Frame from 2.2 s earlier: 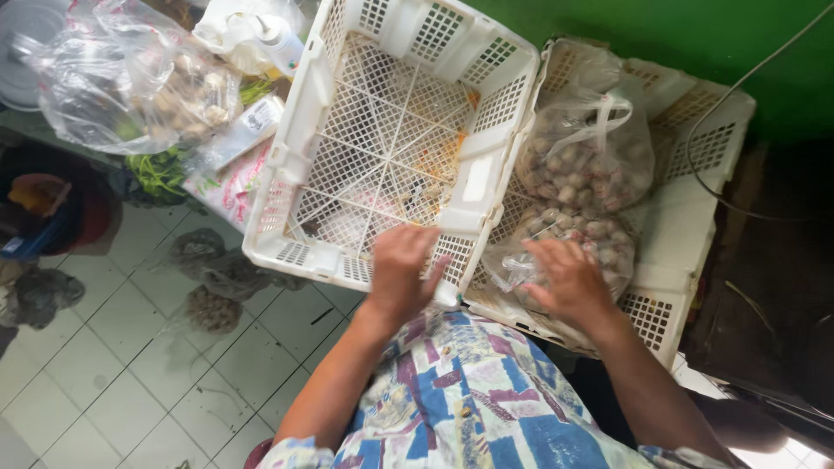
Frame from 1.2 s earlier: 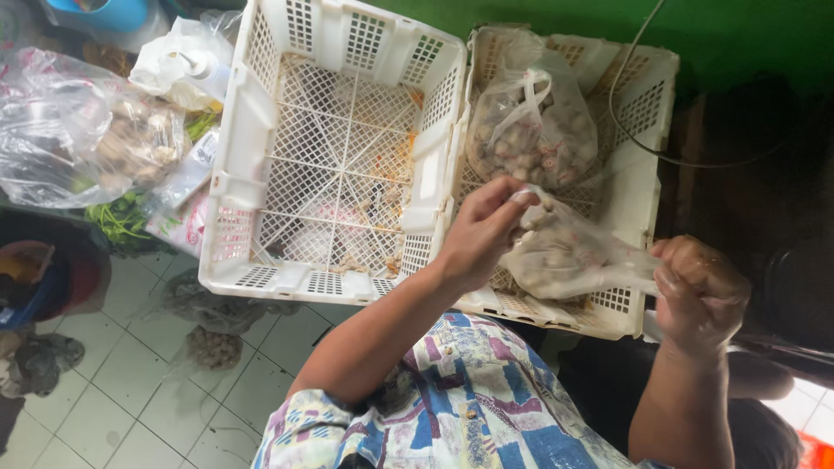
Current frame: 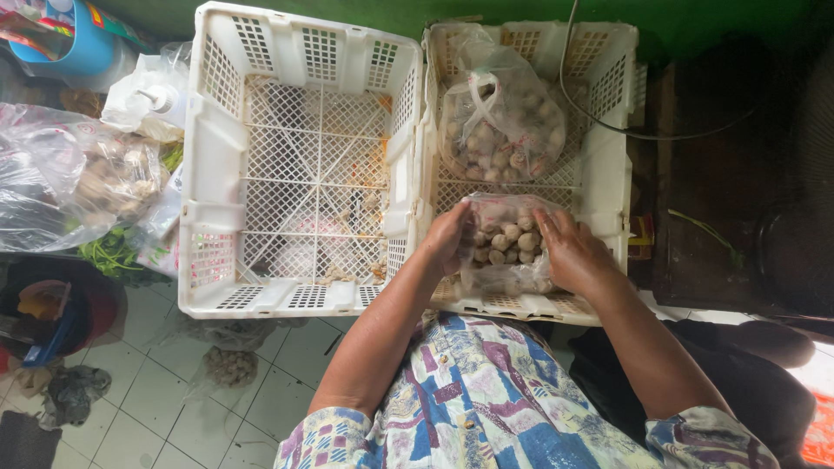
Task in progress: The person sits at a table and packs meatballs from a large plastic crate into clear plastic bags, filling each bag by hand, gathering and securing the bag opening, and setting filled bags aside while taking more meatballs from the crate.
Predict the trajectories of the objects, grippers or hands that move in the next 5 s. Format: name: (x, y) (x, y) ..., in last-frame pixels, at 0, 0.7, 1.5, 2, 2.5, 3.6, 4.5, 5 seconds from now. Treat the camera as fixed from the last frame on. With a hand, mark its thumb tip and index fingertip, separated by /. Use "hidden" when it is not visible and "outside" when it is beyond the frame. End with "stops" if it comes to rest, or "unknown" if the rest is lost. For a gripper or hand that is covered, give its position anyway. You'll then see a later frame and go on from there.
clear plastic bag with pink print: (508, 244) (530, 241) (522, 243) (521, 240) (521, 239) (518, 241) (514, 240) (507, 238)
left hand: (471, 193)/(477, 213) (489, 229)/(484, 208) (477, 173)/(481, 180) (485, 268)/(496, 271) (488, 227)/(467, 201) (473, 203)/(478, 210) (470, 264)/(467, 262) (472, 245)/(462, 246)
right hand: (563, 257)/(543, 212) (515, 187)/(525, 169) (578, 262)/(555, 226) (583, 292)/(582, 297) (515, 223)/(547, 171) (510, 177)/(507, 180) (535, 206)/(540, 201) (509, 223)/(507, 202)

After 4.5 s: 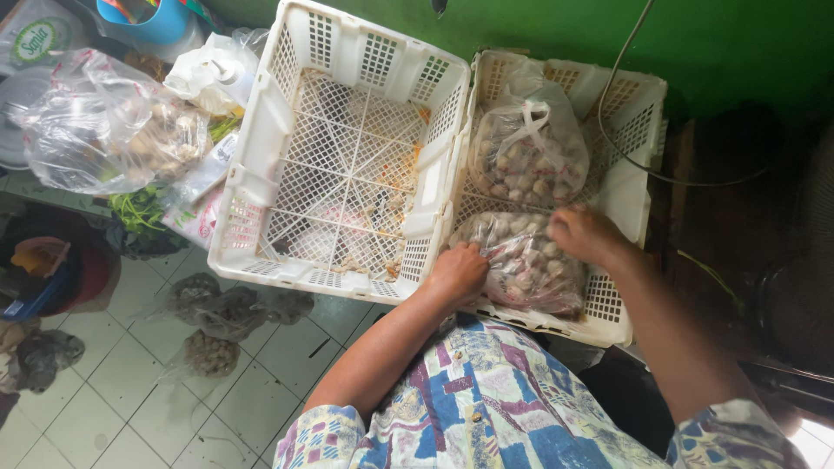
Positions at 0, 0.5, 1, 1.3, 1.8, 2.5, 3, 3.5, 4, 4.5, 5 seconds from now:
clear plastic bag with pink print: (521, 261) (517, 255) (509, 242) (496, 226) (500, 130) (404, 42) (393, 43) (406, 44) stops
clear bag of large meatballs: (115, 128) (115, 128) (115, 128) (115, 128) (115, 128) (115, 128) (115, 128) (115, 128) (163, 140) (172, 143) (178, 144)
left hand: (477, 276)/(474, 274) (487, 254)/(477, 255) (472, 241)/(476, 214) (472, 240)/(479, 221) (312, 242)/(303, 222) (289, 237)/(281, 241) (287, 276)/(284, 264) (60, 188)/(37, 178) (90, 143)/(100, 142) (86, 135)/(102, 149) (117, 163)/(95, 146)
right hand: (547, 230)/(550, 227) (522, 240)/(522, 222) (558, 248)/(563, 235) (506, 265)/(541, 215) (536, 145)/(546, 140) (383, 22)/(406, 45) (390, 50)/(406, 40) (156, 188)/(144, 172) (167, 162)/(157, 123) (191, 168)/(187, 113) (199, 171)/(208, 125)

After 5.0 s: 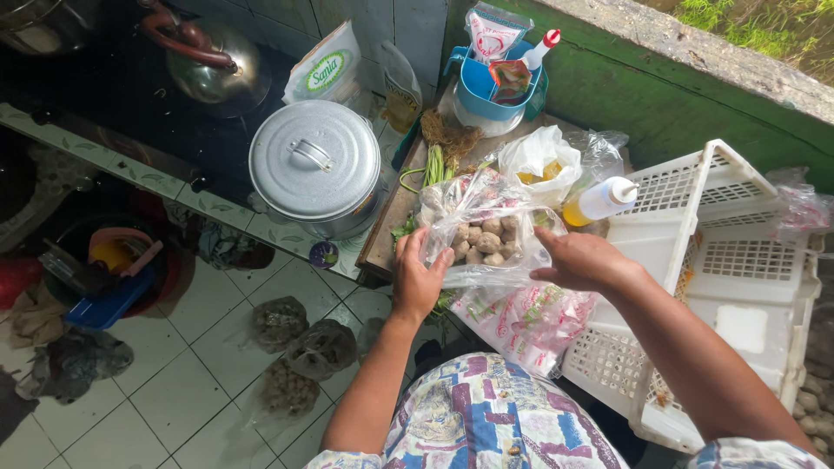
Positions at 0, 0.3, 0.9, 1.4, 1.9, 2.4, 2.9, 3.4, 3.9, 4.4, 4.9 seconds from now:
clear bag of large meatballs: (486, 232) (483, 232) (489, 217) (476, 213) stops
left hand: (448, 251)/(427, 227) (445, 236)/(432, 214) (461, 204)/(437, 175) (452, 162)/(459, 170) (467, 176)/(448, 153) (438, 185)/(430, 163) (475, 253)/(444, 219) (598, 362)/(572, 313) (563, 369)/(542, 350) (546, 375)/(537, 351) (582, 415)/(565, 383)
right hand: (535, 278)/(538, 226) (536, 265)/(543, 237) (503, 185)/(494, 153) (504, 212)/(512, 200) (507, 189)/(507, 165) (517, 196)/(517, 178) (530, 331)/(516, 296) (657, 330)/(666, 313) (676, 417)/(679, 407) (697, 419)/(702, 411) (674, 438)/(691, 429)

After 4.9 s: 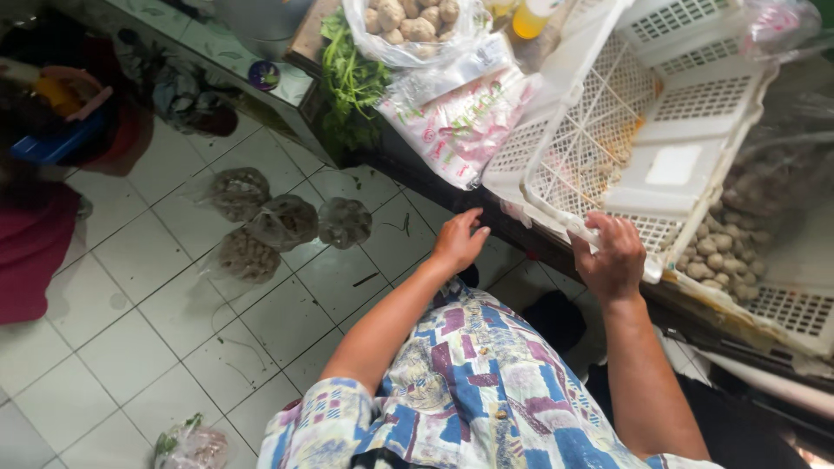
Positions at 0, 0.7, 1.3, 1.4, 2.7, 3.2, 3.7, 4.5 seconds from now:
clear plastic bag with pink print: (779, 29) (779, 29) (747, 3) outside (608, 190) (603, 170) (608, 186) (618, 177)
left hand: (493, 224)/(483, 196) (483, 237)/(463, 217) (471, 281)/(463, 270) (470, 285)/(460, 272) (604, 160)/(585, 115) (608, 152)/(591, 113) (622, 173)/(609, 145) (628, 196)/(644, 153)
right hand: (570, 230)/(587, 219) (673, 215)/(685, 194) (769, 17)/outside outside (686, 238)/(673, 230) (633, 228)/(633, 221) (617, 242)/(607, 228) (594, 233)/(590, 217)

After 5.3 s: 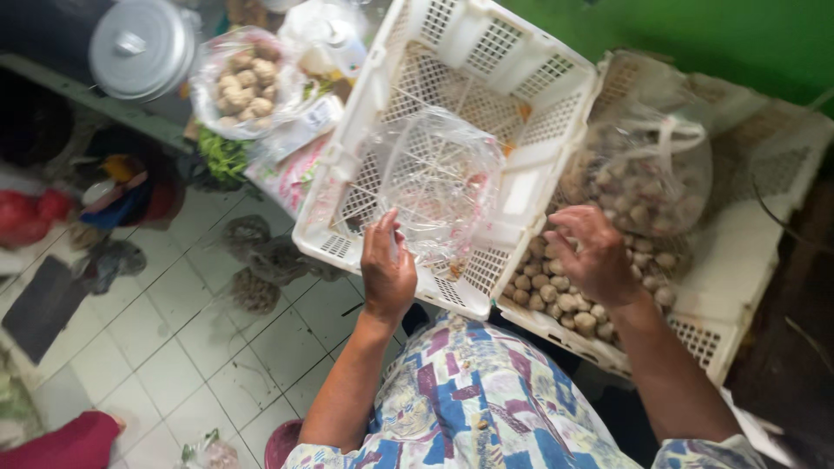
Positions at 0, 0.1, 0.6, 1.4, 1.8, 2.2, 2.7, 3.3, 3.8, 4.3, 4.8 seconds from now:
clear plastic bag with pink print: (439, 185) (437, 184) (430, 204) (445, 215) (439, 210) (443, 207) (436, 201) (448, 226) stops
small meatball: hidden hidden hidden hidden hidden (571, 264) (448, 200) hidden hidden hidden (465, 211)
small meatball: hidden hidden hidden hidden hidden hidden hidden hidden hidden (468, 235) (463, 253)
left hand: (400, 244)/(395, 208) (401, 255)/(397, 215) (385, 199)/(350, 172) (410, 185)/(411, 186) (413, 220)/(414, 221) (422, 240)/(423, 239) (405, 230)/(407, 227) (420, 228)/(413, 207) (407, 225)/(413, 212) (406, 220)/(420, 210) (405, 220)/(419, 210)
right hand: (549, 236)/(553, 221) (473, 221)/(473, 214) (443, 261)/(429, 236) (470, 261)/(471, 251) (578, 281)/(581, 261) (571, 276)/(572, 255) (452, 214)/(456, 185) (476, 232)/(481, 205) (595, 263)/(580, 245) (466, 254)/(477, 224) (558, 241)/(556, 226)

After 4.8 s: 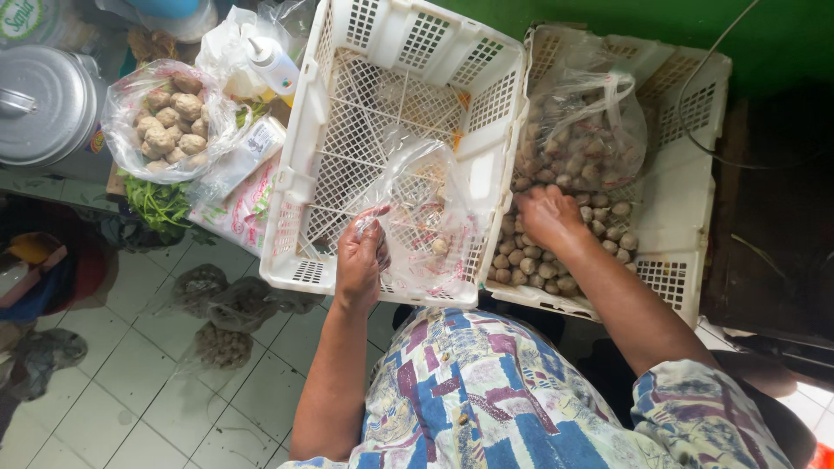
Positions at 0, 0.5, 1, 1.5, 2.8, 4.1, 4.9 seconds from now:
small meatball: hidden (485, 244) (414, 244) stops
small meatball: hidden hidden hidden (532, 213) (430, 233) stops
right hand: (524, 212)/(518, 199) (480, 251)/(465, 244) (544, 196)/(547, 183) (522, 219)/(517, 211) (545, 249)/(544, 236) (527, 233)/(521, 212) (495, 281)/(483, 279)

